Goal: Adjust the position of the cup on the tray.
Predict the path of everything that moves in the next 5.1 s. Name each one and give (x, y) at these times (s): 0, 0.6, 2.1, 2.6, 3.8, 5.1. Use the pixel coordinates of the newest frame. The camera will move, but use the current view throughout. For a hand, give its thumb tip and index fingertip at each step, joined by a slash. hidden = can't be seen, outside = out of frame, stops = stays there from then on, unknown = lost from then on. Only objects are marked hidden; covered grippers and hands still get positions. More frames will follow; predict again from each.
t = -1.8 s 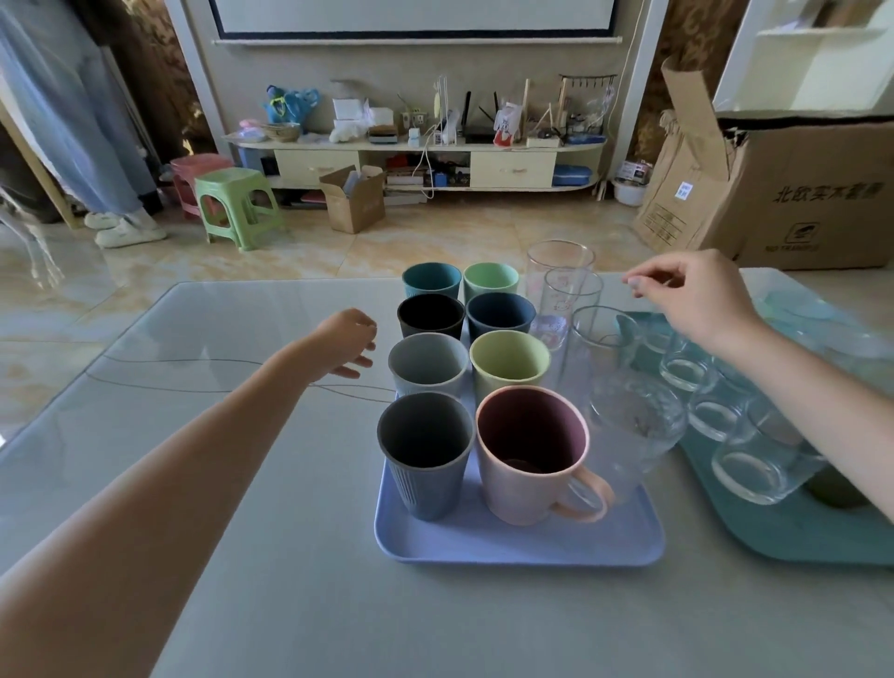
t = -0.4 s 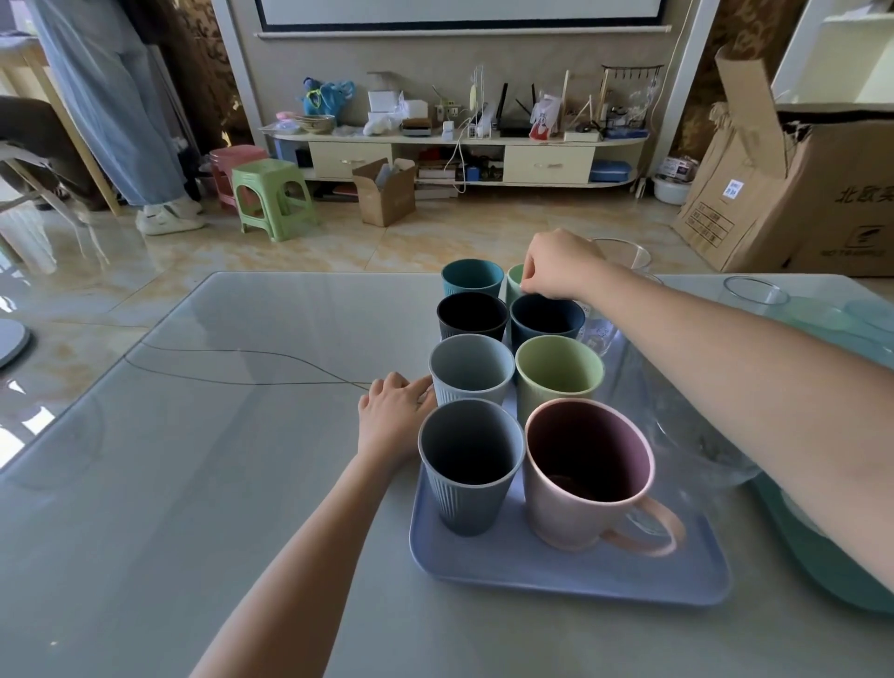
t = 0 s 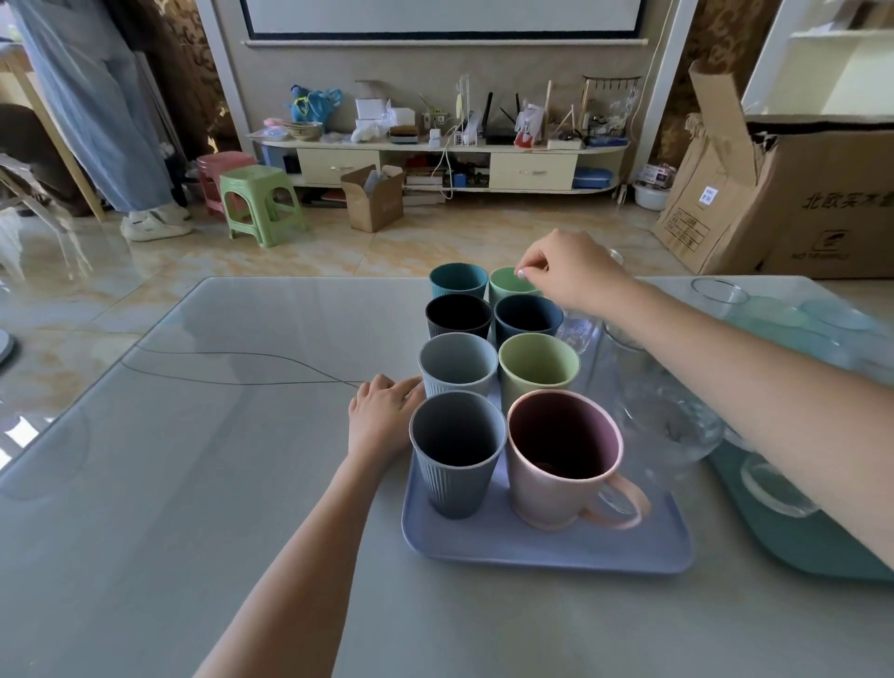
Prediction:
left hand: (419, 387)/(422, 388) (405, 436)/(390, 393) (411, 440)/(405, 412) (415, 429)/(413, 404) (416, 434)/(415, 408) (412, 494)/(410, 460)
right hand: (523, 263)/(517, 272) (550, 469)/(558, 468) (539, 332)/(533, 327) (516, 277)/(506, 279) (516, 316)/(504, 321) (716, 559)/(743, 590)

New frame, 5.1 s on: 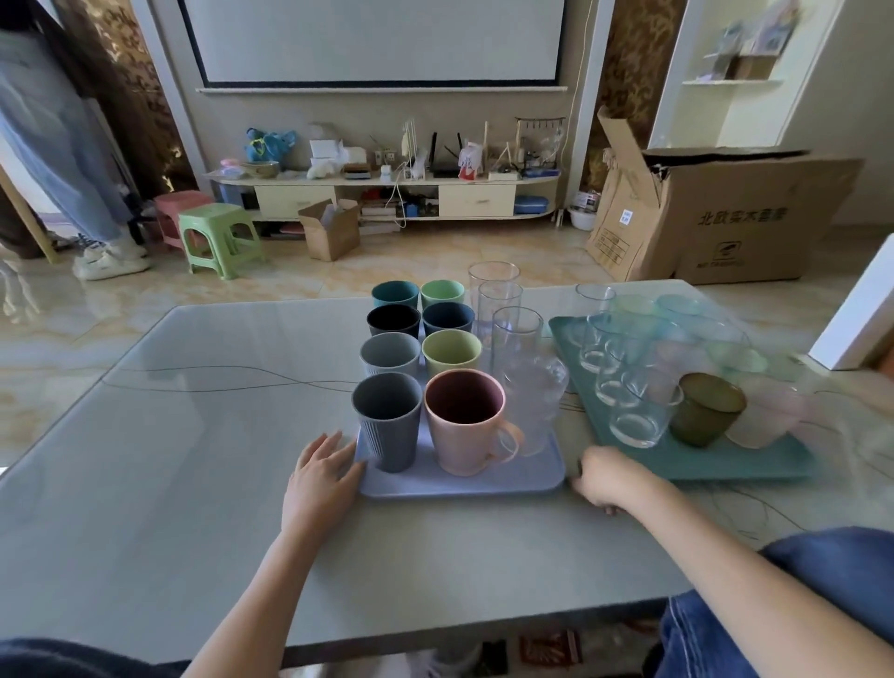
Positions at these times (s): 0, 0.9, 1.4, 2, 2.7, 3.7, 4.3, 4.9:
left hand: (360, 457)/(359, 434) (357, 457)/(360, 438) (358, 457)/(357, 439) (352, 420)/(341, 401) (356, 423)/(344, 403) (364, 396)/(359, 382) (370, 395)/(362, 380) (371, 393)/(366, 381)
right hand: (583, 479)/(596, 495) (553, 398)/(555, 404) (557, 388)/(550, 391) (527, 342)/(528, 346) (532, 345)/(533, 349) (528, 308)/(524, 311) (529, 307)/(517, 311) (514, 287)/(509, 289)

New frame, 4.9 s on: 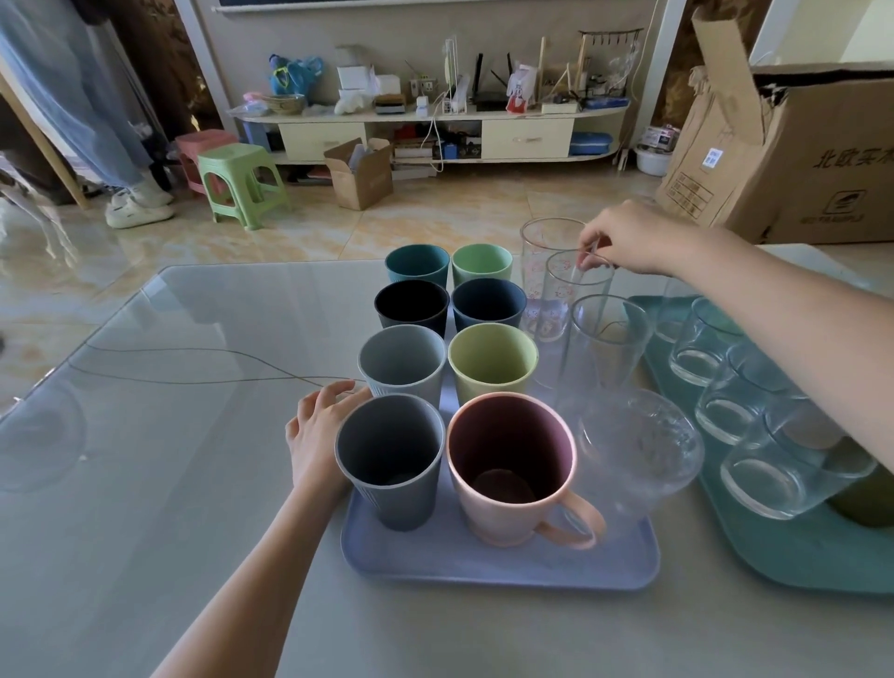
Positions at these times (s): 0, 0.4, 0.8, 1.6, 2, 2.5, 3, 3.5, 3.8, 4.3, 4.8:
left hand: (378, 406)/(372, 387) (377, 405)/(370, 383) (376, 405)/(369, 384) (376, 412)/(369, 386) (364, 461)/(371, 425) (357, 503)/(350, 450) (362, 502)/(356, 448) (355, 493)/(370, 514) (357, 438)/(358, 406) (361, 432)/(360, 401) (362, 432)/(368, 404)
right hand: (587, 259)/(577, 262) (608, 251)/(589, 261) (608, 248)/(593, 257) (671, 289)/(641, 245) (679, 502)/(691, 524) (647, 549)/(662, 589) (661, 535)/(679, 571) (721, 376)/(720, 404) (651, 257)/(614, 215) (596, 264)/(595, 261) (586, 264)/(586, 262)

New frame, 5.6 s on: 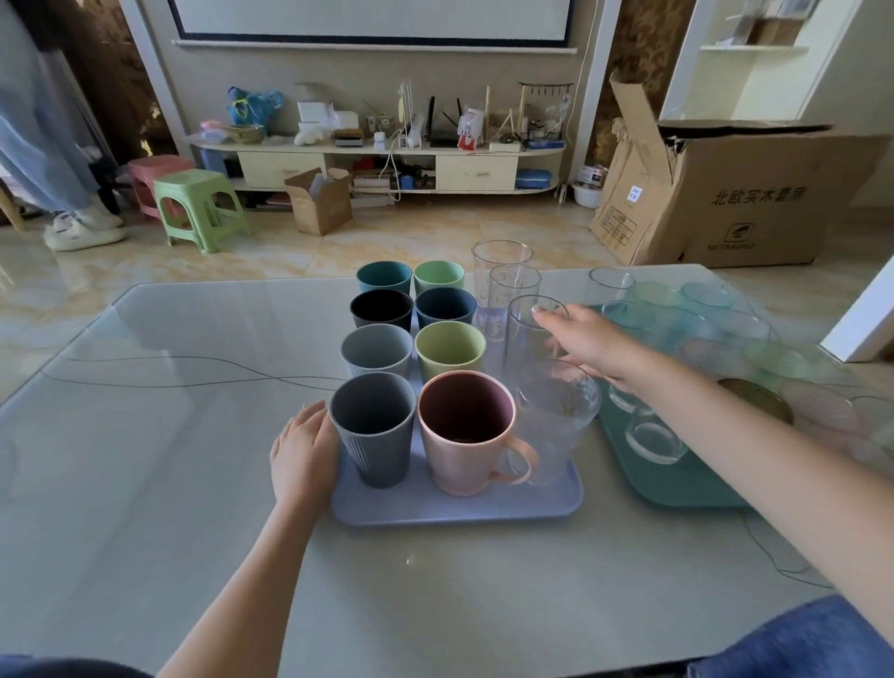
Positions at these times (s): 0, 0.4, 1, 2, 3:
left hand: (331, 414)/(348, 415) (390, 484)/(380, 427) (397, 470)/(365, 429) (394, 486)/(368, 443) (409, 508)/(363, 420)
right hand: (530, 305)/(540, 326) (538, 327)/(549, 335) (508, 408)/(540, 359) (511, 409)/(542, 356) (591, 487)/(596, 513)

